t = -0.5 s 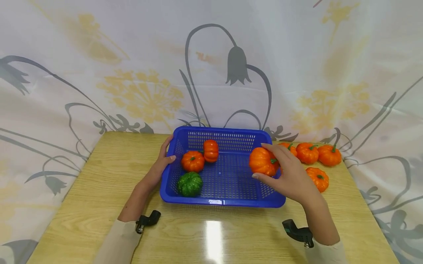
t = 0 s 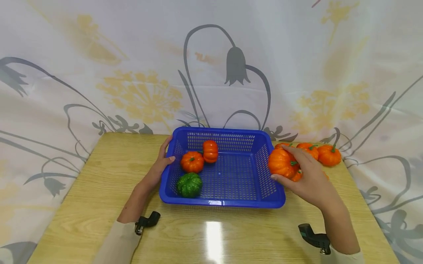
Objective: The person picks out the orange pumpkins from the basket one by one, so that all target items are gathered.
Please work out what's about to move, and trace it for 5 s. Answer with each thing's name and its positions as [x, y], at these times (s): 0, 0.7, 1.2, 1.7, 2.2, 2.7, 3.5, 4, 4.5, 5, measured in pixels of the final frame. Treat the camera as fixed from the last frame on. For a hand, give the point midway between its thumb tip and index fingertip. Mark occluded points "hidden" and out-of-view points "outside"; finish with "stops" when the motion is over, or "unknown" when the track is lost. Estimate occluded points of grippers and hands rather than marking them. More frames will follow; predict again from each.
small orange pumpkin: [283, 164] [312, 163] [330, 164] [338, 170] [340, 172] [336, 175] stops
right hand: [278, 161] [307, 159] [324, 160] [333, 165] [339, 165] [339, 169] [338, 169] [335, 165] [318, 162] [294, 163]

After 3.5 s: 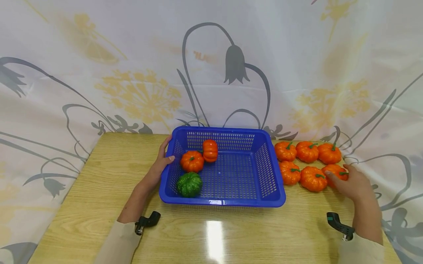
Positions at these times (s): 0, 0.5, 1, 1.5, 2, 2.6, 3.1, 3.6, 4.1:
right hand: [338, 168] [335, 164] [319, 161] [294, 162] [278, 159] [263, 156] [252, 151] [242, 157] [236, 159]

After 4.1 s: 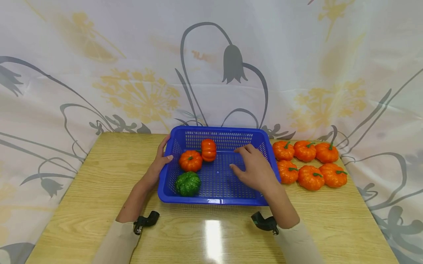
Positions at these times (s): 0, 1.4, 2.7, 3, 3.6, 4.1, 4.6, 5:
small orange pumpkin: [190, 161] [190, 161] [190, 161] [187, 162] [189, 163] [204, 167] [243, 177] [273, 181]
right hand: [234, 159] [192, 168] [185, 163] [186, 164] [190, 163] [203, 171] [241, 179] [270, 181]

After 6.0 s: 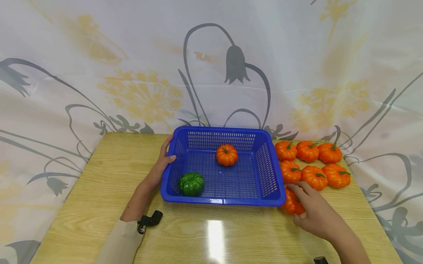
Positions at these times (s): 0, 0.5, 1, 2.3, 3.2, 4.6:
small orange pumpkin: [227, 155] [227, 155] [227, 155] [226, 158] [250, 161] [299, 189]
right hand: [290, 199] [293, 196] [277, 171] [224, 159] [246, 161] [296, 189]

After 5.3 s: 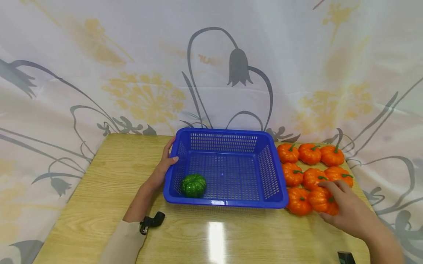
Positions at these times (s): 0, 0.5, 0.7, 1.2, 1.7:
small orange pumpkin: [323, 200] [330, 206] [329, 206] [324, 205] [324, 203]
right hand: [318, 200] [327, 205] [327, 205] [321, 205] [320, 201]

